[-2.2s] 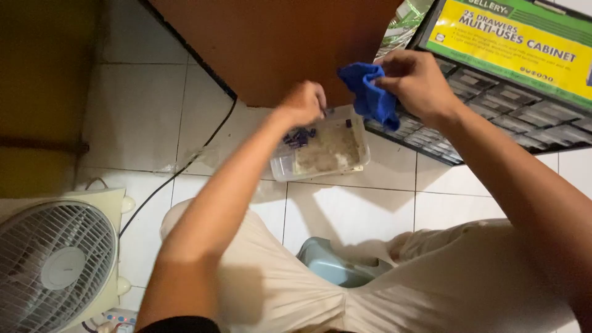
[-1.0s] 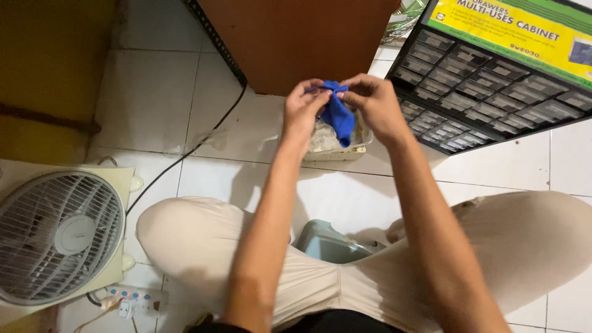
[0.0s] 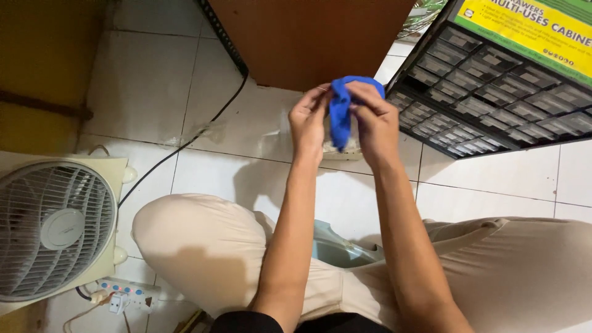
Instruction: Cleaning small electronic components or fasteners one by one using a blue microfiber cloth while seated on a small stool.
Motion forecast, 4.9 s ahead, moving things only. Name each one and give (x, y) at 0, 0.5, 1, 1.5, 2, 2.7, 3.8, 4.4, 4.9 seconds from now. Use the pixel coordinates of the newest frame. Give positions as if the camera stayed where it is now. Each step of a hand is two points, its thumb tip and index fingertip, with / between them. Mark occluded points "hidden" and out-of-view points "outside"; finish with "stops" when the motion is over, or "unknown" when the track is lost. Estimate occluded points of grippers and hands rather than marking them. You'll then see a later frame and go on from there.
right hand: (348, 104)/(347, 86) (348, 91)/(351, 86) (340, 96)/(348, 86) (333, 103)/(340, 93) (336, 97)/(342, 90) (343, 94)/(342, 93) (342, 97)/(345, 90) (347, 99)/(351, 88) (338, 101)/(341, 93)

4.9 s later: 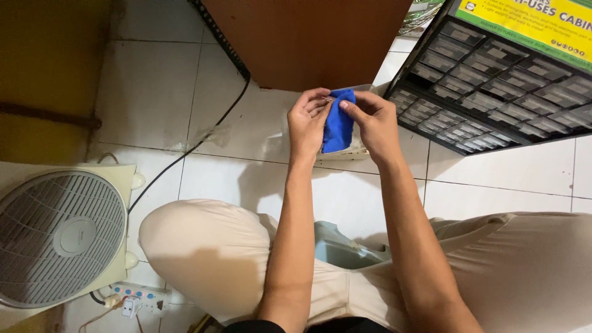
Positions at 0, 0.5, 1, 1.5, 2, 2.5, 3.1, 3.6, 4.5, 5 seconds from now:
blue microfiber cloth: (338, 121) (342, 121) (342, 105) (343, 126) (340, 126) (341, 126) (338, 119) (343, 118) (345, 122) (357, 119)
small blue capacitor: hidden hidden hidden hidden hidden hidden hidden hidden (335, 109) (304, 103)
left hand: (334, 101)/(327, 89) (337, 103)/(332, 93) (333, 104)/(322, 91) (334, 106)/(325, 94) (332, 110)/(325, 95) (334, 104)/(327, 92) (330, 111)/(323, 97) (325, 112)/(315, 101) (328, 109)/(317, 99) (297, 106)/(285, 100)
right hand: (336, 102)/(339, 95) (340, 99)/(341, 98) (342, 105)/(348, 94) (344, 103)/(343, 100) (336, 105)/(337, 101) (338, 104)/(339, 100) (334, 113)/(338, 105) (336, 119)/(338, 108) (342, 112)/(345, 103) (354, 105)/(360, 97)

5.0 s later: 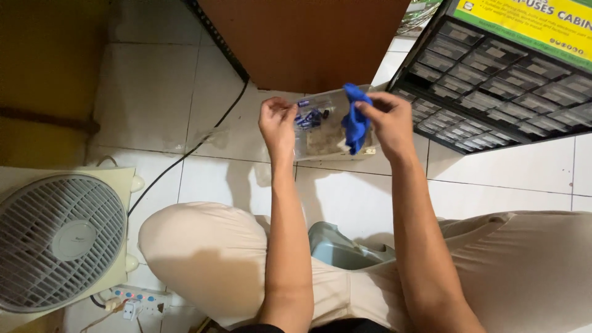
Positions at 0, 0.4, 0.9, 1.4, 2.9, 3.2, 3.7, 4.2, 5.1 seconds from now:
blue microfiber cloth: (355, 118) (362, 116) (383, 99) (376, 108) (353, 105) (352, 104) (354, 105) (352, 106) (350, 110)
small blue capacitor: (302, 104) (297, 119) hidden hidden hidden hidden hidden hidden hidden
left hand: (296, 107)/(284, 100) (298, 117)/(294, 108) (359, 116)/(361, 108) (355, 109)/(352, 115) (340, 103)/(338, 93) (339, 100)/(335, 95) (342, 98)/(340, 95) (333, 100)/(332, 97) (339, 97)/(341, 98)
right hand: (352, 105)/(358, 97) (360, 98)/(366, 92) (394, 85)/(399, 80) (383, 96)/(387, 92) (346, 103)/(351, 94) (344, 104)/(350, 95) (350, 101)/(359, 93) (343, 108)/(349, 98) (346, 104)/(353, 96)

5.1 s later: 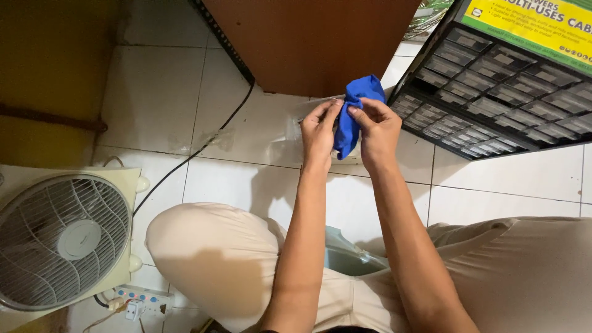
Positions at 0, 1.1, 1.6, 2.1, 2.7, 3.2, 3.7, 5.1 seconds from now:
blue microfiber cloth: (353, 113) (351, 113) (348, 119) (347, 122) (346, 125) (342, 123) (349, 103) (346, 127)
left hand: (342, 101)/(344, 101) (331, 102)/(330, 103) (340, 107)/(339, 106) (343, 108)/(341, 107) (343, 107)/(340, 102) (338, 105)/(329, 96) (335, 106)/(330, 99) (343, 110)/(341, 103)
right hand: (348, 107)/(356, 99) (346, 111)/(351, 100) (346, 111)/(351, 101) (343, 111)/(348, 102) (346, 110)/(350, 101) (340, 117)/(344, 105) (342, 113)/(348, 105) (343, 111)/(348, 103)

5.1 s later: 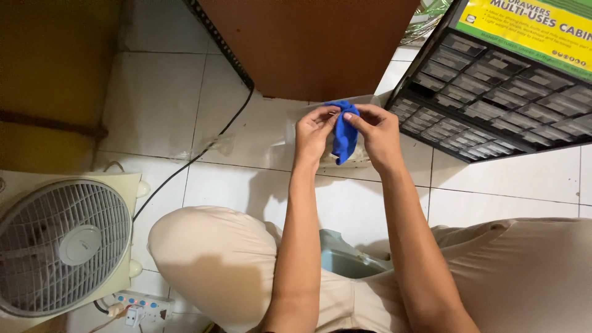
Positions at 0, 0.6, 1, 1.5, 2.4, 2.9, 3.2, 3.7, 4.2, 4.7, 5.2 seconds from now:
blue microfiber cloth: (344, 130) (345, 119) (344, 128) (341, 133) (359, 120) (356, 125) (370, 127) (389, 129) (347, 156) (347, 153) (356, 159)
clear drawer of blue capacitors: hidden hidden hidden hidden (317, 124) (317, 124) (317, 124) (326, 121) (324, 124) (322, 126) (349, 115)
left hand: (341, 114)/(340, 107) (337, 110)/(334, 105) (339, 118)/(333, 107) (338, 116)/(331, 102) (311, 116)/(304, 110) (307, 124)/(307, 114) (341, 114)/(345, 107) (310, 132)/(302, 107) (310, 138)/(316, 122) (304, 135)/(310, 116) (315, 106)/(308, 102)
right hand: (341, 115)/(346, 107) (342, 118)/(347, 108) (343, 118)/(346, 108) (336, 117)/(340, 109) (364, 105)/(369, 100) (354, 113)/(360, 106) (393, 105)/(393, 101) (411, 98)/(405, 107) (340, 124)/(344, 121) (329, 132)/(333, 139) (355, 133)/(356, 142)

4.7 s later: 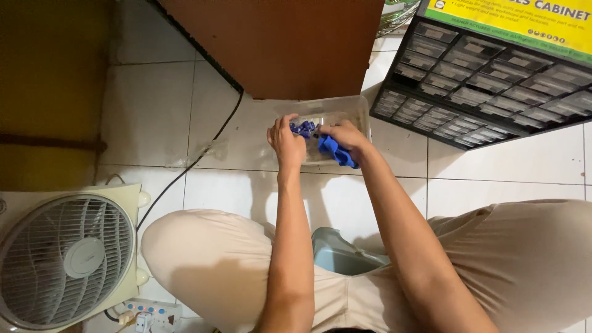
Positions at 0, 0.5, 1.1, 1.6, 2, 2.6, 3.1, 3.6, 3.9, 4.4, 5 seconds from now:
blue microfiber cloth: (337, 152) (342, 158) (365, 160) (368, 154) (368, 150) (373, 146) (395, 135) (413, 133) (391, 152) (388, 159) (386, 161)
clear drawer of blue capacitors: (305, 128) (328, 116) (396, 112) (397, 105) (397, 99) (397, 100) (395, 97) (395, 97) hidden hidden hidden
clear drawer of brown components: hidden hidden hidden hidden hidden hidden hidden (430, 102) (424, 107) (422, 116) (423, 117)
left hand: (293, 136)/(297, 117) (299, 107)/(291, 104) (381, 121)/(382, 105) (388, 116)/(387, 101) (387, 110)/(385, 99) (380, 117)/(379, 113) (393, 112)/(397, 100) (408, 113)/(407, 98) (414, 119)/(404, 111) (409, 130)/(402, 120) (423, 121)/(408, 114)
right hand: (316, 132)/(322, 138) (339, 131)/(341, 141) (385, 133)/(383, 144) (387, 117)/(382, 128) (387, 113)/(382, 124) (392, 110)/(385, 120) (406, 95)/(414, 88) (433, 90)/(423, 99) (417, 120)/(411, 124) (421, 133)/(405, 138) (431, 133)/(410, 150)

